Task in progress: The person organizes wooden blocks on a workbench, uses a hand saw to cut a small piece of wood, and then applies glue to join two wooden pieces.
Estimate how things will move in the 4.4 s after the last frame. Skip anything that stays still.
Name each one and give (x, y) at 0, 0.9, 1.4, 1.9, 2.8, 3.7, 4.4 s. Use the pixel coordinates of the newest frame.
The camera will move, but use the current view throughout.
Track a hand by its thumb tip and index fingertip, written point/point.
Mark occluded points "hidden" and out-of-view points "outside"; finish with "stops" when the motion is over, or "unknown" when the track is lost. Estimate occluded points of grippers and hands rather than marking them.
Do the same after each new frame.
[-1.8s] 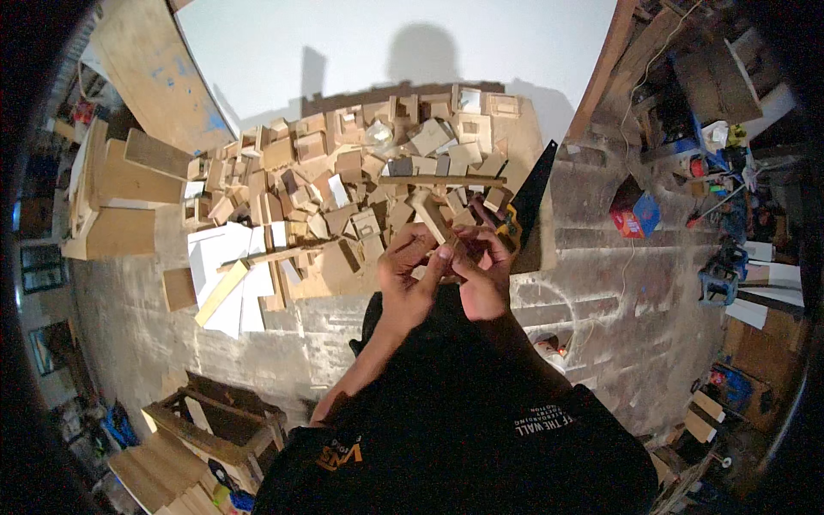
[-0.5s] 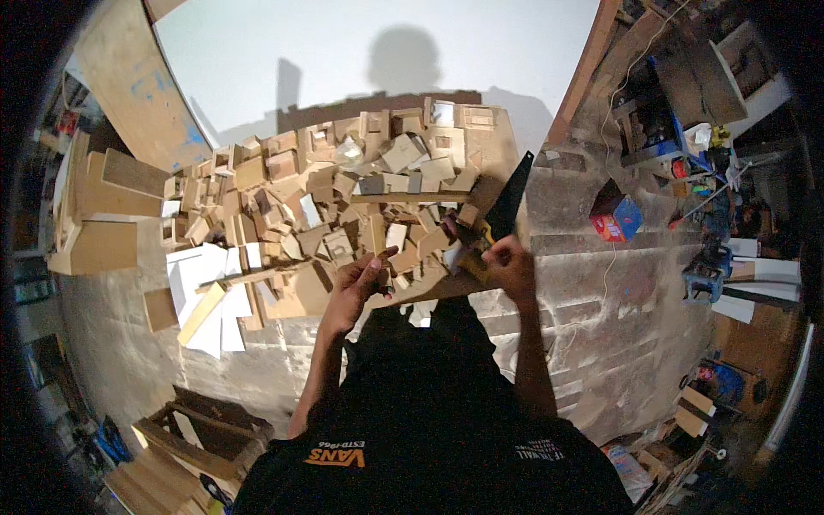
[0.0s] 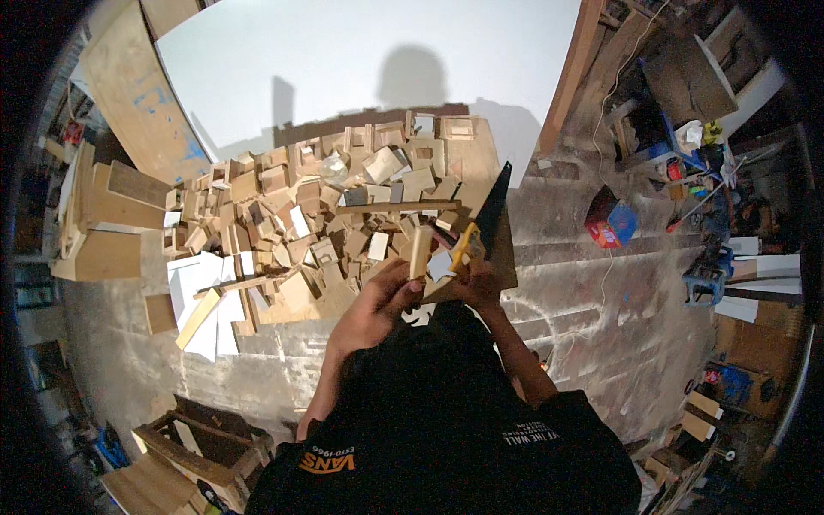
small wooden block: (420, 252) (545, 242) (516, 239) stops
hand saw with yellow handle: (485, 219) (550, 230) (537, 224) (529, 230) (549, 214) (528, 224) (531, 220)
left hand: (418, 282)/(426, 263) (550, 236)/(544, 229) (517, 238)/(516, 231) (505, 216)/(499, 198) (500, 215)/(491, 196) stops
right hand: (460, 275)/(471, 267) (536, 249)/(539, 249) (520, 241)/(523, 244) (513, 240)/(517, 245) (567, 248)/(566, 262) (526, 266)/(533, 279) (529, 267)/(534, 280)

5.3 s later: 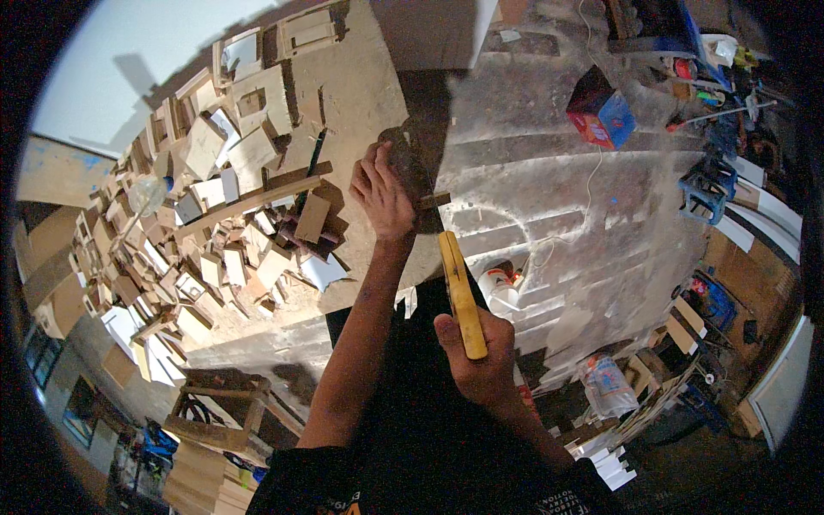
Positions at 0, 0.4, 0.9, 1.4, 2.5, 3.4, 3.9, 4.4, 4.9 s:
hand saw with yellow handle: (445, 234) (436, 226) (434, 223) (438, 232) (440, 237) (435, 219) (434, 220) (439, 262) (435, 236)
right hand: (438, 315)/(453, 337) (438, 305)/(454, 337) (448, 273)/(463, 313) (447, 286)/(462, 321) (447, 289)/(457, 317) (444, 272)/(454, 298) (441, 269)/(454, 301) (447, 327)/(462, 358) (445, 297)/(455, 329)

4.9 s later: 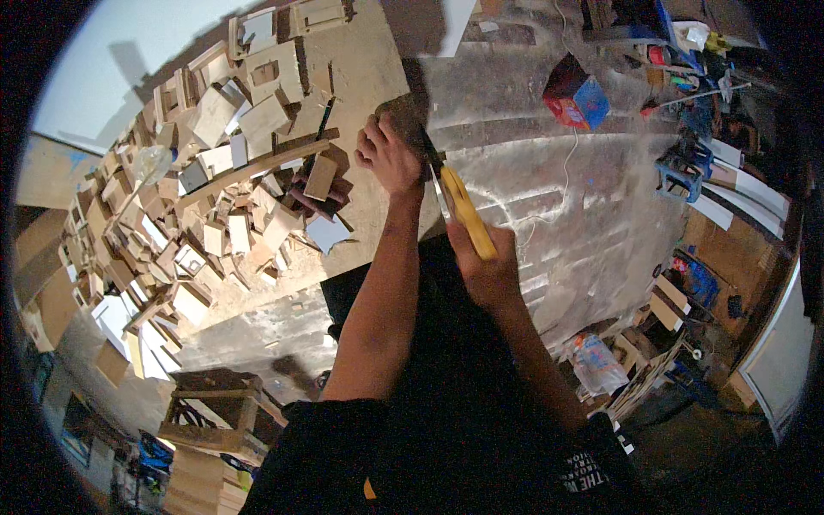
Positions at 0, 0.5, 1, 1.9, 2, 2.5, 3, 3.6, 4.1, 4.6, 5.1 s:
hand saw with yellow handle: (443, 176) (447, 178) (443, 173) (451, 187) (465, 212) (450, 171) (448, 174) (441, 156) (443, 156) (461, 188) (452, 166)
right hand: (455, 229)/(464, 261) (454, 224)/(462, 247) (440, 227)/(455, 251) (456, 246)/(470, 276) (467, 263)/(479, 294) (453, 221)/(463, 246) (450, 218)/(459, 246) (442, 208)/(465, 235) (440, 220)/(464, 250) (463, 248)/(481, 279) (453, 223)/(470, 256)

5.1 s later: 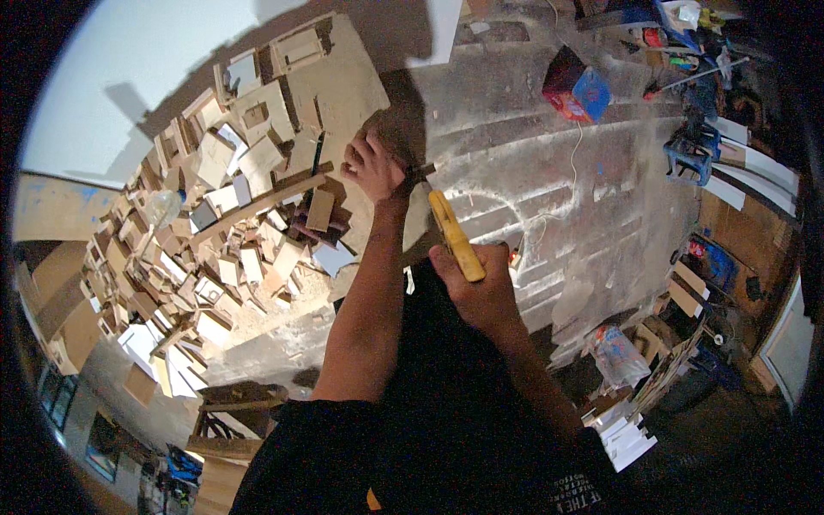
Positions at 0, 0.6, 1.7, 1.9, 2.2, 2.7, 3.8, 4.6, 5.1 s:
small wooden block: (418, 174) (418, 174) (415, 175) (413, 180) (403, 176) (364, 241) (215, 372) (231, 328) (230, 323)
hand saw with yellow handle: (434, 197) (431, 200) (453, 235) (470, 222) (477, 225) (449, 188) (354, 187) (360, 196) (360, 196)
left hand: (386, 151)/(369, 132) (384, 146)/(369, 131) (385, 147)/(368, 127) (381, 147)/(364, 131) (388, 168)/(372, 148) (368, 261)/(358, 253) (223, 381)/(215, 379) (231, 338)/(225, 336) (224, 338)/(217, 334)
right hand: (438, 254)/(458, 282) (436, 261)/(457, 290) (460, 272)/(470, 290) (472, 259)/(478, 277) (485, 253)/(487, 270) (442, 265)/(459, 266) (364, 265)/(372, 259) (240, 327)/(237, 316) (241, 315)/(241, 300)

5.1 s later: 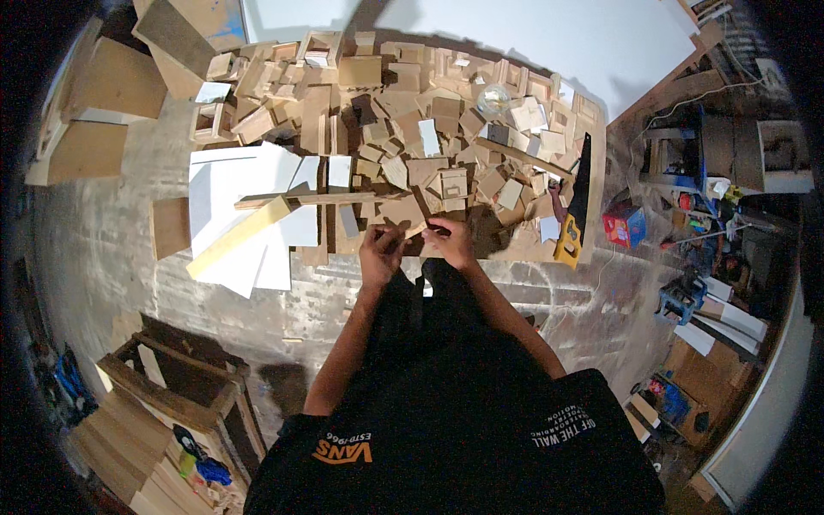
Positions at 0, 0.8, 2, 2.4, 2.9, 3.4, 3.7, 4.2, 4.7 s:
small wooden block: (413, 232) (412, 226) (358, 269) (351, 253) (369, 253) (386, 259) (383, 278) (403, 273) (410, 213)
left hand: (405, 239)/(401, 230) (402, 236)/(398, 230) (354, 285)/(359, 279) (349, 274)/(354, 266) (366, 274)/(369, 268) (390, 278)/(392, 271) (393, 291)/(390, 277) (416, 287)/(409, 278) (424, 232)/(419, 222)
right hand: (424, 233)/(427, 221) (426, 231)/(428, 217) (428, 207)/(430, 201) outside outside (563, 163)/(569, 161) (533, 127)/(536, 118) (497, 106)/(507, 99) (503, 114)/(506, 107)

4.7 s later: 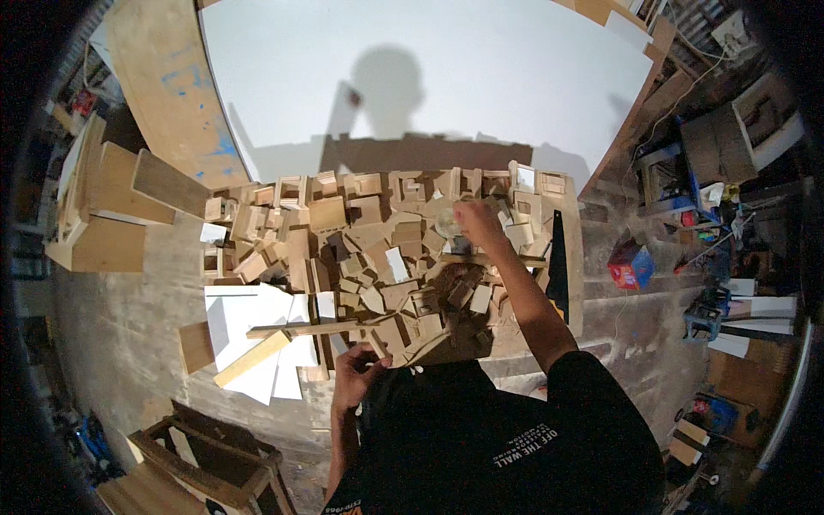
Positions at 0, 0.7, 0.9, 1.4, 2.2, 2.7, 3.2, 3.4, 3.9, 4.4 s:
small wooden block: (377, 345) (410, 313) (408, 310) (415, 299) (414, 295) (416, 307) (472, 331) (494, 357) (521, 390) (528, 404)
thin glue applicator stick: hidden hidden hidden hidden (454, 229) (493, 233) (517, 317) (523, 338) (551, 383) (550, 391)
left hand: (390, 359)/(386, 351) (414, 332)/(412, 323) (414, 329)/(412, 320) (419, 310)/(417, 300) (416, 308)/(426, 292) (424, 327)/(410, 270) (467, 341)/(470, 294) (489, 361)/(494, 313) (518, 399)/(528, 351) (527, 412)/(537, 356)
right hand: (464, 224)/(465, 217) (463, 226)/(465, 222) (461, 226)/(462, 222) (466, 223)/(469, 224) (462, 214)/(462, 227) (513, 240)/(509, 233) (537, 323)/(543, 311) (542, 340)/(551, 330) (568, 377)/(578, 372) (568, 382)/(576, 379)

